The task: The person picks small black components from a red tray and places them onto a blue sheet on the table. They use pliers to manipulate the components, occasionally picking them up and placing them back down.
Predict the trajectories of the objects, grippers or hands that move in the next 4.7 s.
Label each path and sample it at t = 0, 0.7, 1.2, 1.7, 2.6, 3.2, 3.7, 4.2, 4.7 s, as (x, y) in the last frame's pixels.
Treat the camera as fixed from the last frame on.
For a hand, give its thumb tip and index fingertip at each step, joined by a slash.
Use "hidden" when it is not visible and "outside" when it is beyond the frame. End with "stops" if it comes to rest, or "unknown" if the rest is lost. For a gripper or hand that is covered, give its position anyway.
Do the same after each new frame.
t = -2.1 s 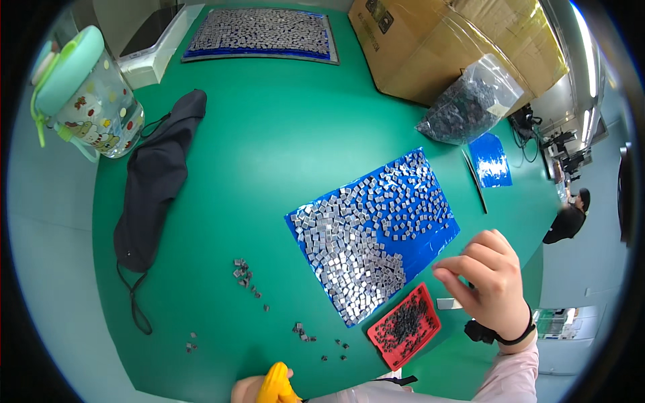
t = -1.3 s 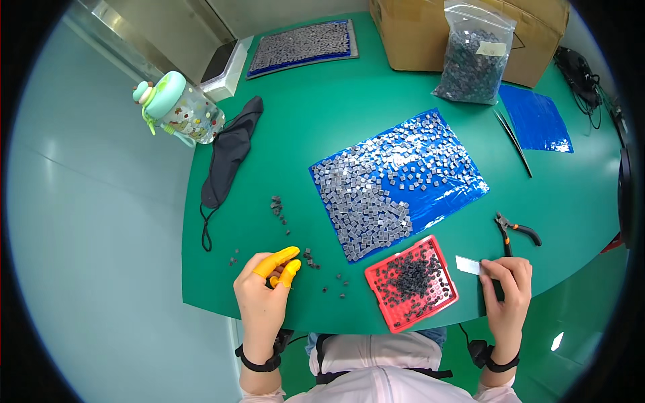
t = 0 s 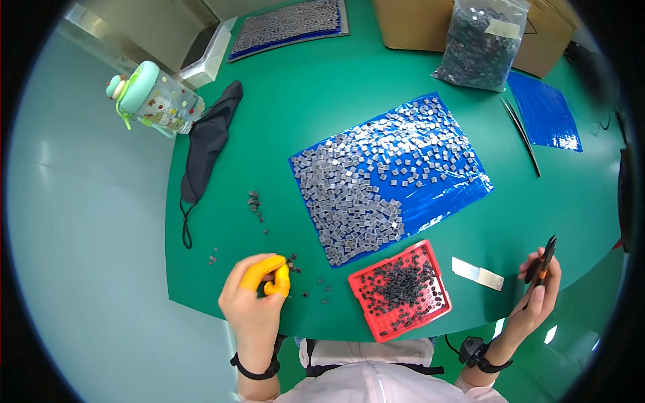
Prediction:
orange and black pliers: (541, 270) (426, 332) (428, 334) (428, 337) (429, 345) (434, 338) (434, 339) (433, 335) (435, 333)
left hand: (271, 275)/(269, 262) (373, 329)/(370, 313) (375, 338)/(381, 318) (389, 344)/(393, 327) (389, 348)/(383, 345) (394, 339)/(394, 323) (395, 342)/(394, 332) (391, 333)/(389, 309) (375, 336)/(368, 320)
right hand: (543, 286)/(541, 249) (416, 342)/(434, 308) (420, 343)/(438, 313) (417, 348)/(434, 318) (415, 358)/(433, 327) (417, 352)/(440, 318) (416, 353)/(439, 319) (417, 346)/(440, 316) (420, 346)/(442, 313)

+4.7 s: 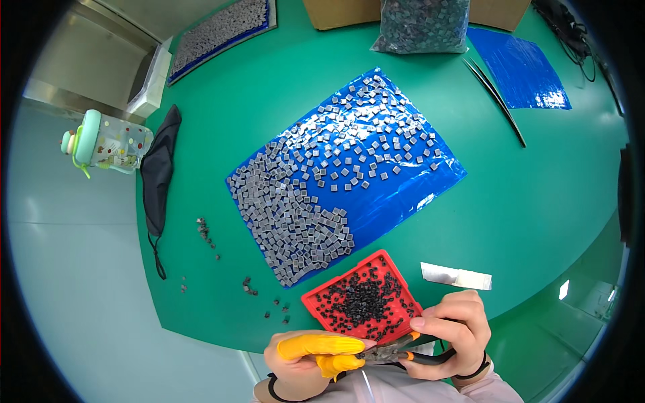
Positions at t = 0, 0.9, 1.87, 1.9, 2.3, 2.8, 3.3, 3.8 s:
orange and black pliers: (406, 349) (413, 323) (408, 329) (408, 329) (405, 328) stops
small dark square component: (360, 356) hidden (314, 211) (314, 212) (313, 211) (314, 211) (316, 210) hidden
left hand: (347, 349)/(337, 334) (263, 242)/(257, 221) (299, 219)/(307, 198) (300, 220)/(308, 198) (300, 220)/(310, 198) (295, 219)/(306, 196) (295, 217)/(303, 198) (285, 220)/(306, 200)
right hand: (399, 356)/(413, 326) (418, 335)/(431, 304) (409, 341)/(422, 307) stops

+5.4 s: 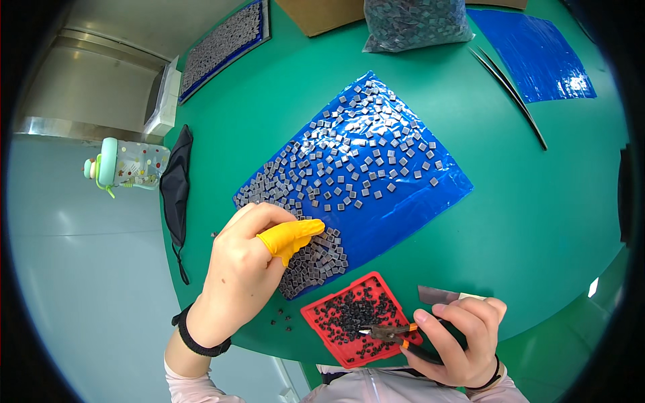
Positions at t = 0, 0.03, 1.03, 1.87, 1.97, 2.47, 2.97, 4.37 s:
left hand: (284, 245)/(303, 228) (285, 246)/(303, 228) (281, 242)/(305, 226) (280, 241)/(302, 224) (275, 245)/(296, 226) (279, 251)/(298, 233) (252, 259)/(266, 238) (250, 307)/(241, 295)
right hand: (414, 346)/(420, 319) (414, 346)/(420, 319) (415, 346)/(420, 317) (414, 346)/(420, 318) (414, 346)/(420, 318) (415, 346)/(421, 317) (416, 344)/(423, 315) (423, 342)/(431, 311)

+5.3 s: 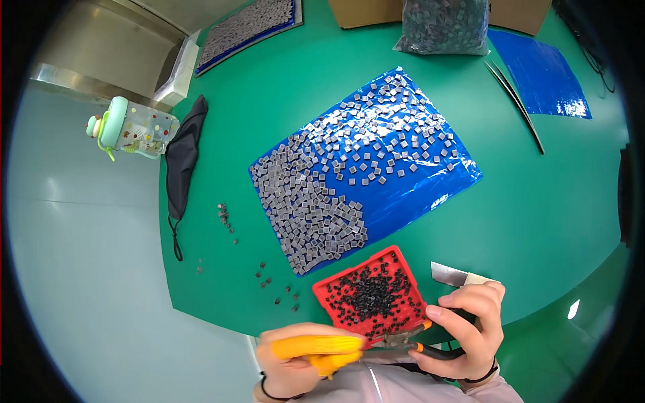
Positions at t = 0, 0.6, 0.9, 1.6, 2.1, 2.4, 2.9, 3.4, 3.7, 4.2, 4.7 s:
orange and black pliers: (415, 339) (414, 339) (418, 342) (420, 351) (423, 349) (425, 351) (422, 351) (427, 318) (427, 315) (429, 316) (424, 320)
small dark square component: hidden (374, 343) (375, 347) (377, 356) (379, 353) (388, 359) (380, 354) (234, 284) (201, 261) stops
left hand: (345, 347)/(343, 334) (361, 341)/(353, 328) (365, 340)/(362, 327) (374, 355)/(378, 342) (369, 360)/(367, 337) (369, 354)/(375, 341) (383, 357)/(377, 345) (232, 291)/(223, 285) (196, 275)/(196, 266) (251, 296)/(242, 284) (266, 304)/(255, 297)
right hand: (412, 350)/(429, 314) (407, 352)/(423, 314) (411, 352)/(427, 318) (412, 359)/(424, 329) (412, 359)/(431, 327) (413, 361)/(431, 328) (412, 359)/(432, 328) (426, 338)/(443, 300) (429, 334)/(445, 292) (429, 335)/(446, 292) (422, 337)/(438, 298)

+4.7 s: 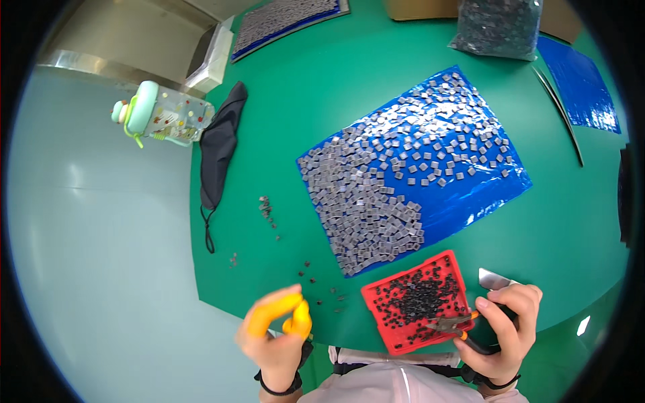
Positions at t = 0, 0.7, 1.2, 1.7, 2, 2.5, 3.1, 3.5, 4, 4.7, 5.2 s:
orange and black pliers: (463, 325) (458, 347) (461, 350) (464, 353) (458, 353) (459, 358) (463, 356) (460, 359) (456, 359) (465, 356) (463, 354)
small dark square component: hidden (415, 354) (421, 361) (424, 361) (418, 360) (417, 366) (419, 363) (419, 370) (413, 366) (427, 364) (421, 361)
left hand: (304, 303)/(293, 297) (391, 346)/(380, 310) (400, 352)/(391, 323) (416, 355)/(416, 337) (417, 358)/(421, 343) (416, 364)/(416, 355) (411, 366)/(416, 339) (413, 368)/(418, 352) (392, 348)/(396, 352) (411, 356)/(410, 345) (415, 356)/(409, 338)
right hand: (457, 342)/(481, 304) (442, 360)/(467, 326) (442, 363)/(469, 326) (445, 364)/(473, 331) (444, 363)/(466, 332) (443, 367)/(462, 340) (446, 366)/(472, 336) (445, 368)/(466, 340) (440, 368)/(461, 342) (446, 366)/(473, 335) (446, 364)/(472, 335)

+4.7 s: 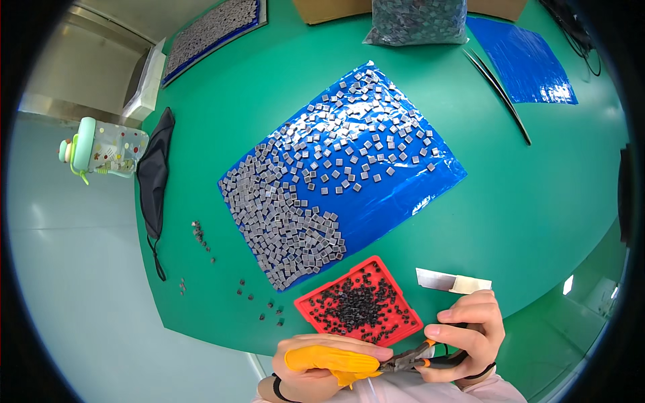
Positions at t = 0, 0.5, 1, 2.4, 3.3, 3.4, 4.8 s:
orange and black pliers: (422, 356) (420, 355) (421, 354) (502, 271) (512, 235) stops
metal blade with taped end: (455, 283) (455, 283) (455, 283) (455, 283) (449, 273) (458, 279) (377, 346)
small dark square component: (382, 368) (377, 365) (381, 363) hidden (344, 364) (345, 364) hidden
left hand: (364, 362)/(360, 351) (368, 361)/(360, 343) (362, 362)/(364, 347) (328, 340)/(329, 333) (337, 356)/(337, 346) (337, 356)/(338, 345) (336, 351)/(340, 343)
right hand: (409, 365)/(428, 333) (410, 363)/(427, 334) (408, 363)/(428, 332) (485, 291)/(514, 254) (482, 289)/(475, 277) (483, 288)/(476, 279) (389, 347)/(400, 338)

